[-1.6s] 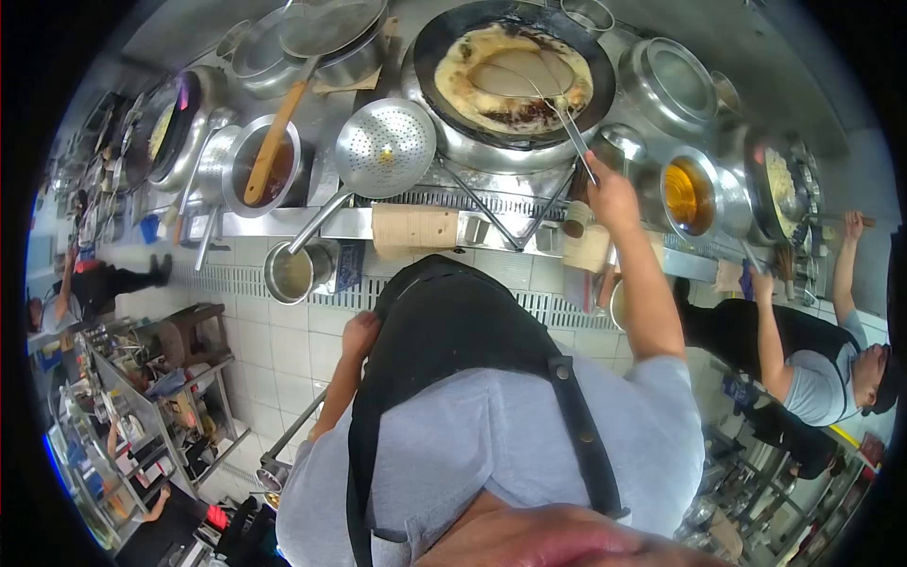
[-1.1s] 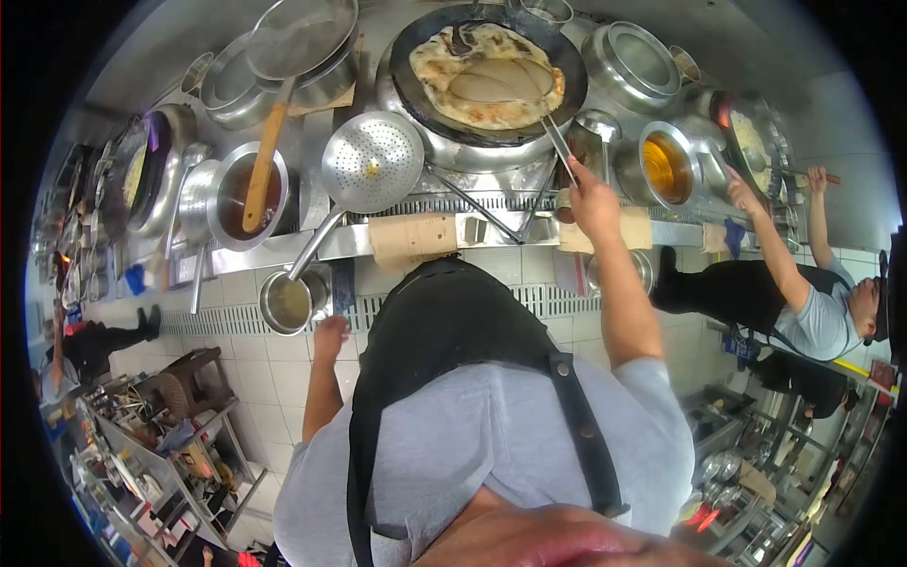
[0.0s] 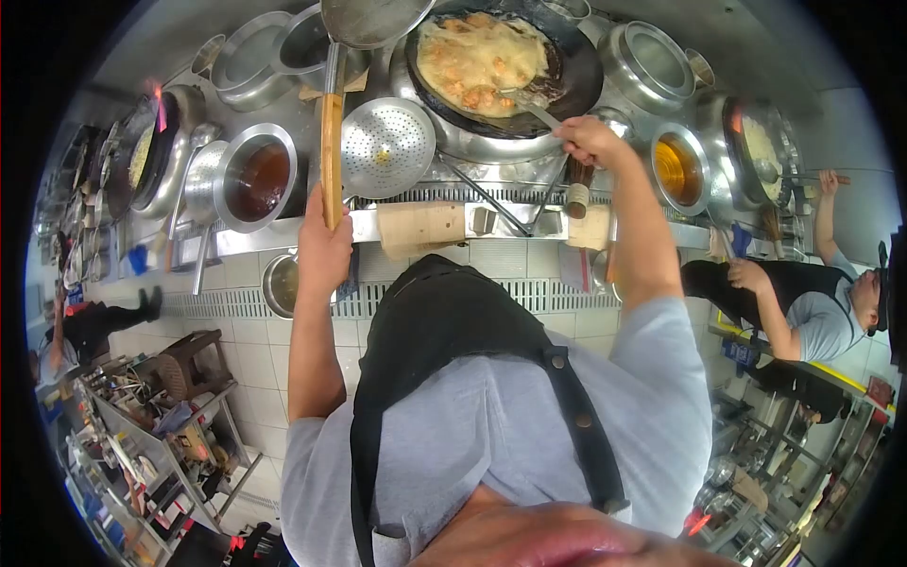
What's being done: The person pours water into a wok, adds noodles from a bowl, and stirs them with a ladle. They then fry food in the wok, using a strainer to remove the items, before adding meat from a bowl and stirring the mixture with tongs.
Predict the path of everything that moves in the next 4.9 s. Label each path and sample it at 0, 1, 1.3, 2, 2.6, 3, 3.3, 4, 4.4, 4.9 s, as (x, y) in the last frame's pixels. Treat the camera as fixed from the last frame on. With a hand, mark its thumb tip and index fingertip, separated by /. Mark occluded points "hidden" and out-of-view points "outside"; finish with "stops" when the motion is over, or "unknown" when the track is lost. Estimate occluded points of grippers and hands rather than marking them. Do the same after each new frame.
wooden-handled mesh strainer: (347, 40) (479, 77) (435, 62) (406, 34) (388, 67) (477, 77) (456, 80) (401, 49) (400, 66) (471, 70)
metal-handled mesh skimmer: (475, 78) (590, 13) (587, 25) (491, 60) (546, 27) (573, 4) (601, 26) (488, 72) (546, 13) outside
golden fried food pieces: (471, 68) (492, 37) (451, 20) (426, 3) (394, 21) (493, 28) (475, 34) (430, 18) (414, 20) (487, 26)
left hand: (345, 220)/(334, 190) (451, 203)/(455, 189) (418, 207)/(419, 190) (410, 192)/(408, 182) (404, 220)/(400, 205) (452, 214)/(456, 192) (432, 218)/(435, 201) (401, 203)/(398, 188) (409, 215)/(405, 200) (439, 219)/(441, 197)
right hand: (558, 132)/(557, 137) (635, 114)/(641, 97) (641, 115)/(644, 106) (553, 134)/(556, 141) (613, 144)/(606, 142) (633, 109)/(635, 90) (656, 132)/(655, 117) (577, 159)/(566, 156) (614, 133)/(608, 119) (606, 88)/(604, 73)

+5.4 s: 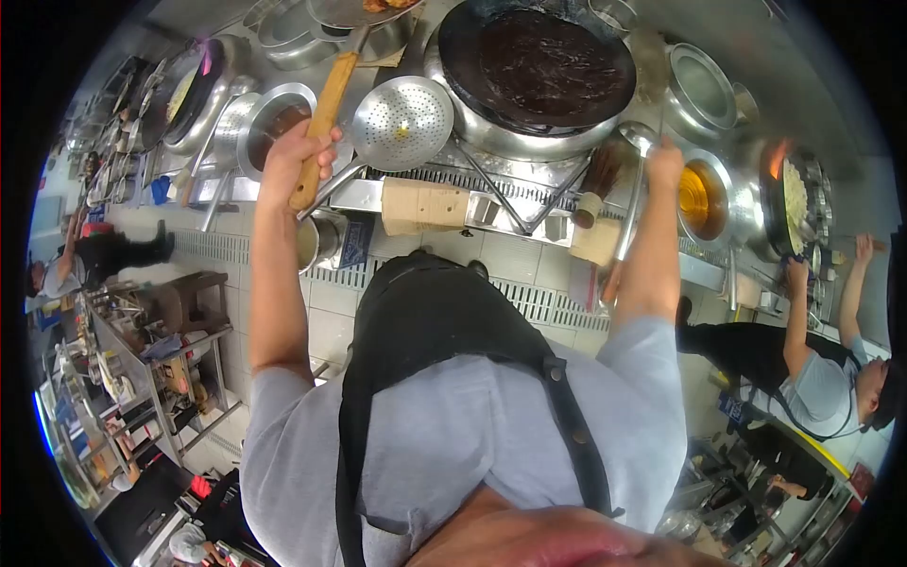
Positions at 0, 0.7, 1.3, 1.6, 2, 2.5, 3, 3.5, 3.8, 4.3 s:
wooden-handled mesh strainer: (357, 31) (331, 47) stops
metal-handled mesh skimmer: (651, 71) (398, 121) (407, 118) stops
long metal tongs: (522, 201) (522, 201) (522, 201) (522, 201) (522, 201) (522, 201) (507, 185) (659, 195) (581, 138) (589, 96)
small steel bowl: hidden hidden (490, 558) (490, 558) (508, 507) (465, 294) (393, 220) (487, 88) (531, 72) (487, 57)
golden fried food pieces: (385, 4) (352, 4) (357, 12) stops
flour-coated meat pieces: hidden hidden (489, 557) (489, 557) (505, 507) (464, 290) (400, 220) (476, 90) (512, 74) (539, 65)
left hand: (326, 133)/(334, 122) (278, 115)/(300, 110) (385, 330)/(393, 334) (453, 445)/(458, 433) (457, 454)/(465, 443) (443, 289)/(440, 288) (376, 206)/(370, 205) (449, 68)/(436, 63) (495, 43)/(489, 38) (449, 31)/(445, 28)
right hand: (653, 145)/(657, 138) (385, 245)/(387, 233) (471, 435)/(470, 430) (481, 540)/(479, 532) (490, 505)/(490, 497) (491, 323)/(490, 318) (541, 219)/(541, 217) (621, 279)/(638, 242) (622, 200)/(634, 164) (620, 136)/(624, 116)

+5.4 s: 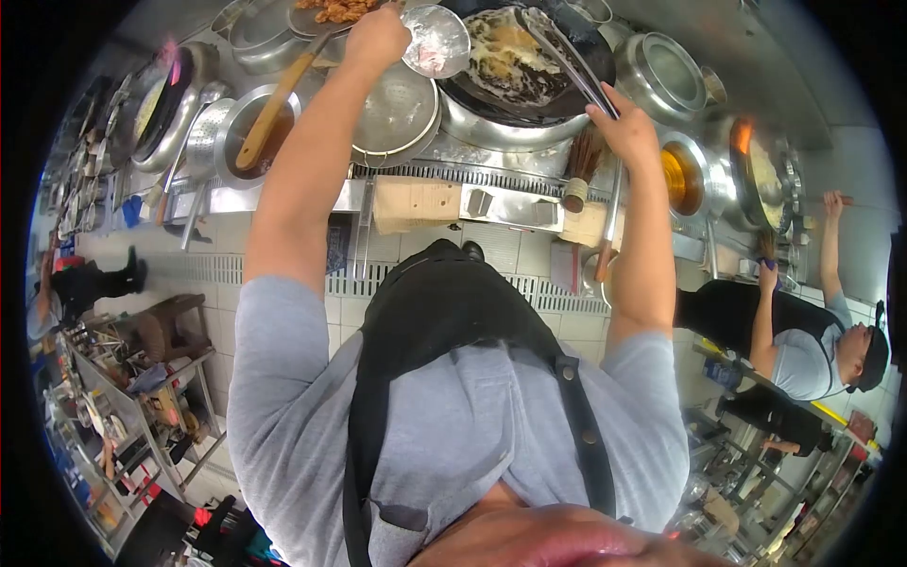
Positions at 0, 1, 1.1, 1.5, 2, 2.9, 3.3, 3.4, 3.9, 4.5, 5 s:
long metal tongs: (570, 64) (556, 99) (562, 92) (577, 176) (494, 195) hidden hidden hidden hidden hidden hidden
small steel bowl: (435, 41) (405, 50) (409, 54) (397, 193) (360, 332) (488, 555) (488, 555) (488, 555) hidden hidden hidden
long steel ladle: (193, 128) (193, 128) (193, 128) (193, 128) (193, 128) (193, 128) (193, 128) (193, 128) (193, 128) (216, 134) (213, 119)
left hand: (392, 27)/(388, 19) (376, 54)/(365, 45) (370, 66)/(356, 66) (374, 227)/(369, 233) (356, 350)/(353, 354) (496, 524)/(493, 520) (365, 465)/(367, 461) (325, 462)/(326, 464) (222, 423)/(231, 428) (151, 362)/(154, 367) (106, 288)/(107, 290)
right hand: (590, 108)/(606, 87) (583, 148)/(592, 124) (584, 139)/(597, 117) (587, 242)/(607, 209) (522, 219)/(536, 199) (383, 423)/(369, 419) (336, 397)/(328, 385) (312, 401)/(304, 386) (196, 315)/(196, 304) (148, 217)/(164, 192) (141, 196)/(145, 196)

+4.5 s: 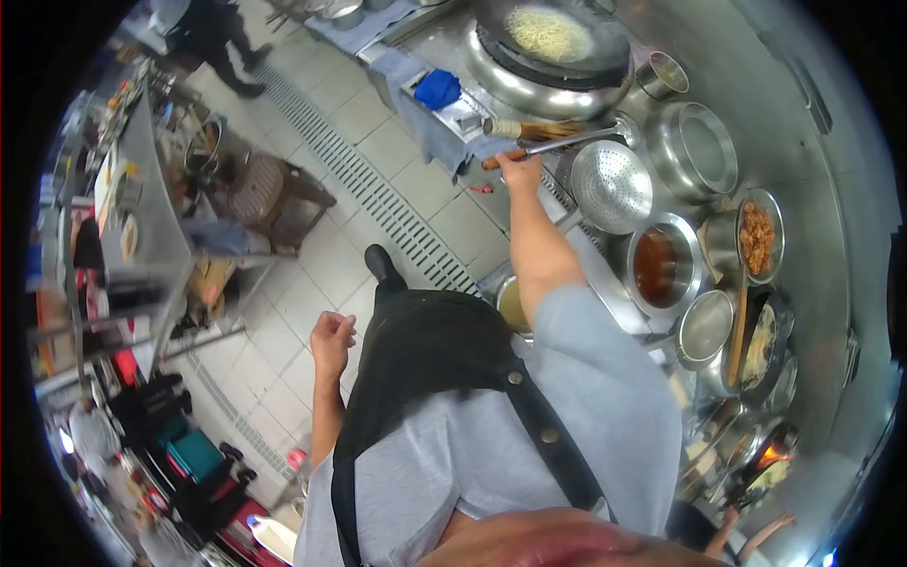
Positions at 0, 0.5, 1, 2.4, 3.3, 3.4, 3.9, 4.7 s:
long steel ladle: (567, 142) (603, 146) (562, 70) (555, 78) (563, 93) (566, 99) (635, 68) (661, 139)
bright blue cloth: (437, 89) (437, 89) (437, 89) (440, 90) (453, 45) (472, 39) (489, 61) (491, 114)
large dark wok: (553, 38) (553, 38) (553, 38) (553, 38) (553, 38) (544, 46) (554, 52) (554, 92)
pale yellow noodles: (547, 33) (547, 33) (547, 33) (547, 33) (547, 33) (546, 32) (550, 41) (571, 115)
left hand: (350, 316)/(346, 323) (327, 126)/(324, 129) (409, 70)/(408, 66) (419, 71)/(424, 60) (449, 13)/(464, 31) (466, 7)/(480, 27) (492, 41)/(491, 46) (505, 101)/(505, 104)
right hand: (497, 154)/(532, 155) (534, 138)/(538, 143) (540, 62)/(536, 67) (500, 53)/(511, 53) (506, 105)/(518, 110) (505, 112)/(512, 121) (589, 31)/(603, 38) (645, 121)/(654, 121)

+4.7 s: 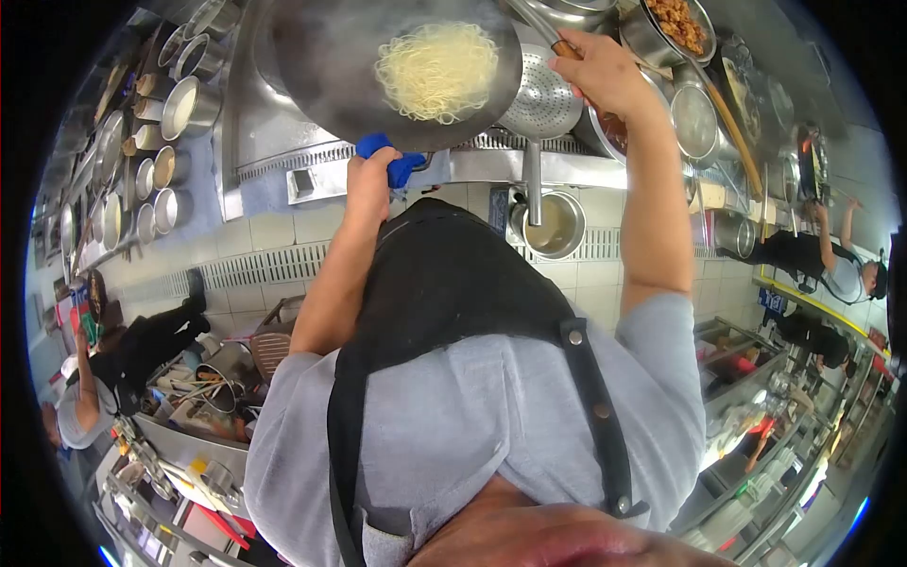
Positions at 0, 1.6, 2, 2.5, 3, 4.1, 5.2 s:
long steel ladle: (536, 20) (546, 93) (611, 146) (603, 107) (410, 16) (603, 138) (445, 32)
bright blue cloth: (388, 159) (319, 115) (306, 99) (295, 98) (292, 98) (328, 171) (328, 171)
large dark wok: (397, 64) (355, 27) (334, 20) (328, 24) (323, 27) (329, 33) (329, 33)
pale yellow noodles: (437, 71) (533, 99) stops
left hand: (393, 149)/(394, 149) (317, 108)/(319, 107) (303, 87)/(308, 88) (292, 91)/(296, 93) (280, 86)/(290, 92) (322, 248)/(321, 241) (419, 188)/(423, 185)
right hand: (549, 62)/(549, 43) (524, 182)/(528, 181) (569, 206)/(571, 208) (547, 180)/(553, 163) (394, 105)/(408, 71) (562, 177)/(564, 177) (413, 121)/(430, 94)

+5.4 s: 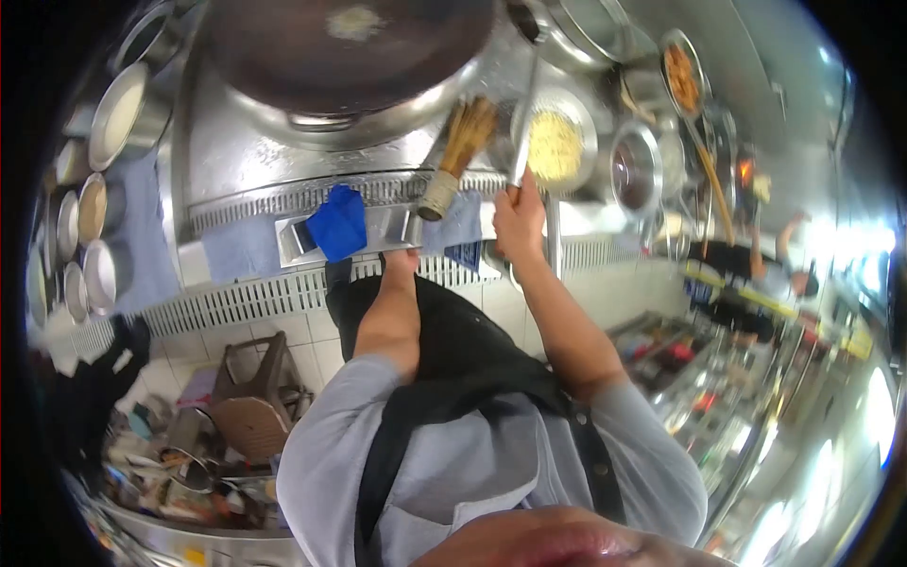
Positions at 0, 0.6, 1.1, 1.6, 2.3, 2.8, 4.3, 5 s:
metal-handled mesh skimmer: (672, 163) (672, 163) (672, 163) (672, 163) (672, 163) (672, 163) (672, 163) (690, 177)
long steel ladle: (529, 102) (506, 114) stops
handful of red onion pieces: hidden hidden (549, 469) (547, 465) (596, 443) (548, 159) (364, 10) (364, 10)
left hand: (392, 229)/(398, 224) (356, 300)/(357, 293) (449, 365)/(446, 356) (483, 397)/(482, 387) (450, 392)/(446, 380) (365, 226)/(351, 194) (651, 360)/(651, 351) (678, 279)/(676, 274)
right hand: (504, 194)/(521, 165) (482, 335)/(482, 310) (550, 473)/(554, 471) (551, 471)/(554, 465) (596, 447)/(601, 437) (567, 200)/(565, 170) (657, 368)/(653, 363) (702, 267)/(699, 267)

